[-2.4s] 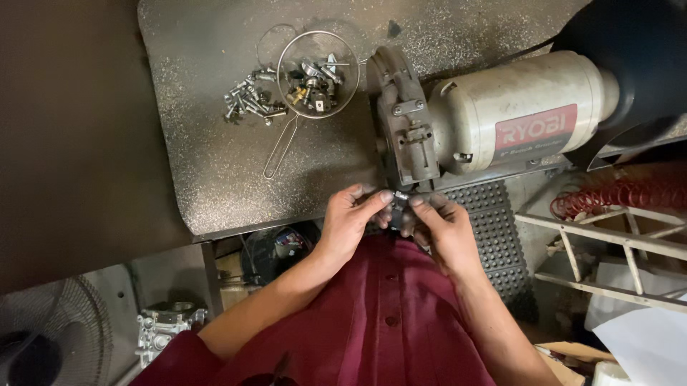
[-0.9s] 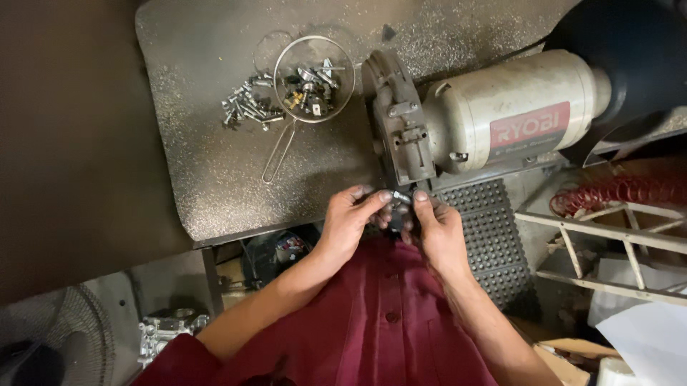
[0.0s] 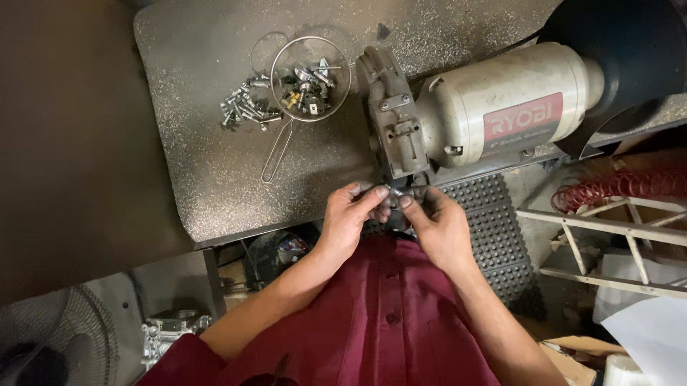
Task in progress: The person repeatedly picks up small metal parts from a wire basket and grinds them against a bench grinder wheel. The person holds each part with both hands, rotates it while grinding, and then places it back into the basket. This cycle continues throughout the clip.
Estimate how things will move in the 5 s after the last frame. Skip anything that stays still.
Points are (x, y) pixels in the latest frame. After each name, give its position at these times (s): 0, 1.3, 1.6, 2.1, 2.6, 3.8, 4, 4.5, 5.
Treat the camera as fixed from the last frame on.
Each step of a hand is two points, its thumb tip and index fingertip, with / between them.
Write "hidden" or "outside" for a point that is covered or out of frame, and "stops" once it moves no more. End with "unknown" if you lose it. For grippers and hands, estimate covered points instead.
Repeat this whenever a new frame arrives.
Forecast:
left hand: (386, 190)/(387, 194) (395, 193)/(393, 198) (396, 192)/(392, 198) (401, 199)/(397, 201) (400, 197)/(396, 203) (400, 197)/(394, 203) (401, 197)/(397, 203) (404, 198)/(401, 202) (414, 198)/(407, 206)
right hand: (406, 199)/(405, 207) (415, 190)/(403, 208) (415, 189)/(402, 210) (416, 192)/(408, 221) (406, 204)/(406, 218) (409, 203)/(408, 214) (406, 207)/(410, 215) (414, 202)/(404, 220) (419, 204)/(404, 220)

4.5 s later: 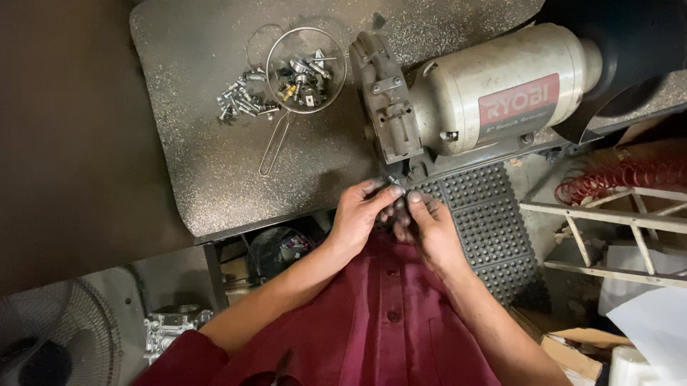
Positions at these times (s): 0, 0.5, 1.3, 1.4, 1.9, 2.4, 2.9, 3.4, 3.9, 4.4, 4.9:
left hand: (401, 188)/(398, 193) (411, 188)/(404, 197) (381, 176)/(376, 182) (382, 177)/(377, 181) (375, 173)/(375, 186) (382, 177)/(383, 202) (378, 181)/(379, 203) stops
right hand: (410, 191)/(400, 210) (416, 194)/(401, 210) (404, 185)/(401, 205) (405, 183)/(402, 203) (403, 179)/(396, 203) (402, 185)/(401, 200) (399, 183)/(395, 199) (400, 180)/(396, 199) (396, 183)/(392, 200) (391, 185)/(387, 200) (400, 185)/(397, 191)

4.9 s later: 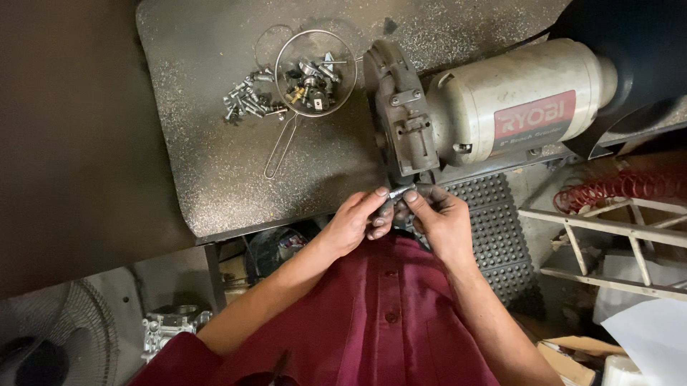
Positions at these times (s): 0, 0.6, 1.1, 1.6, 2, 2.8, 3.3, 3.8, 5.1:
left hand: (388, 190)/(388, 214) (391, 193)/(385, 207) (388, 187)/(386, 213) (386, 186)/(386, 210) (388, 188)/(386, 212) (388, 188)/(387, 212) (391, 194)/(387, 215) (395, 201)/(386, 201) (395, 203)/(386, 200)

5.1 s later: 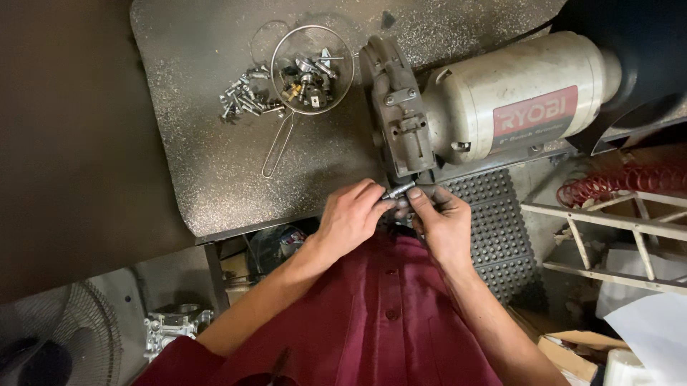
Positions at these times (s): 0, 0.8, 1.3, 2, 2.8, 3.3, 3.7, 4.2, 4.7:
left hand: (393, 203)/(384, 199) (386, 205)/(378, 197) (387, 205)/(379, 196) (390, 204)/(382, 196) (391, 202)/(384, 207) (391, 193)/(384, 214) (391, 195)/(381, 202) (388, 198)/(380, 200) (392, 202)/(383, 195)

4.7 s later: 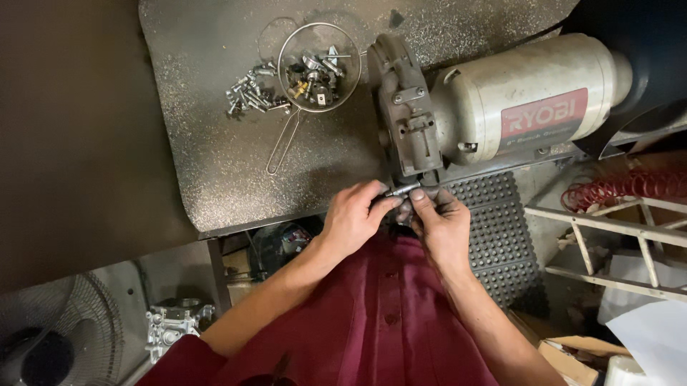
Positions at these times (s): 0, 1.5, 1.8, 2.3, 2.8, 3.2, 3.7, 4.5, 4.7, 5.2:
left hand: (396, 201)/(387, 194) (391, 202)/(384, 195) (393, 203)/(384, 195) (390, 201)/(380, 195) (394, 199)/(387, 194) (393, 202)/(386, 195) (396, 212)/(392, 199) (390, 186)/(385, 205) (390, 185)/(385, 205) (396, 191)/(386, 199)
right hand: (414, 190)/(410, 199) (411, 194)/(406, 203) (412, 194)/(407, 204) (408, 191)/(403, 200) (412, 192)/(408, 198) (412, 196)/(409, 202) (424, 206)/(422, 198) (414, 188)/(413, 198) stops

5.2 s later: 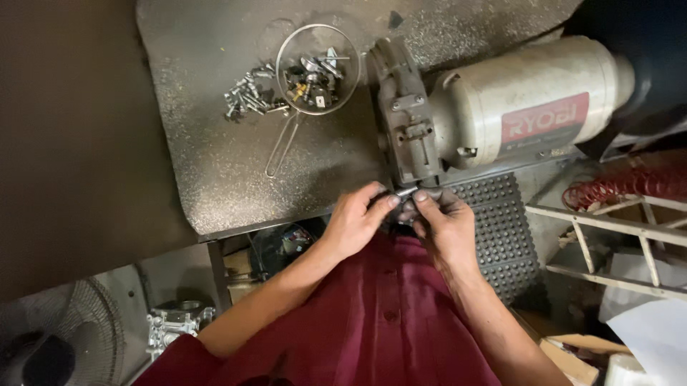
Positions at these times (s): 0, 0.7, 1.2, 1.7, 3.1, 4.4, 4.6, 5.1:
left hand: (396, 196)/(387, 204) (396, 199)/(389, 204) (394, 190)/(382, 216) (392, 192)/(386, 216) (390, 188)/(392, 211) (404, 200)/(400, 215) (401, 194)/(396, 209) (396, 184)/(396, 206)
right hand: (416, 191)/(415, 199) (416, 194)/(415, 200) (422, 196)/(420, 197) (420, 197)/(419, 204) (423, 197)/(421, 195) stops

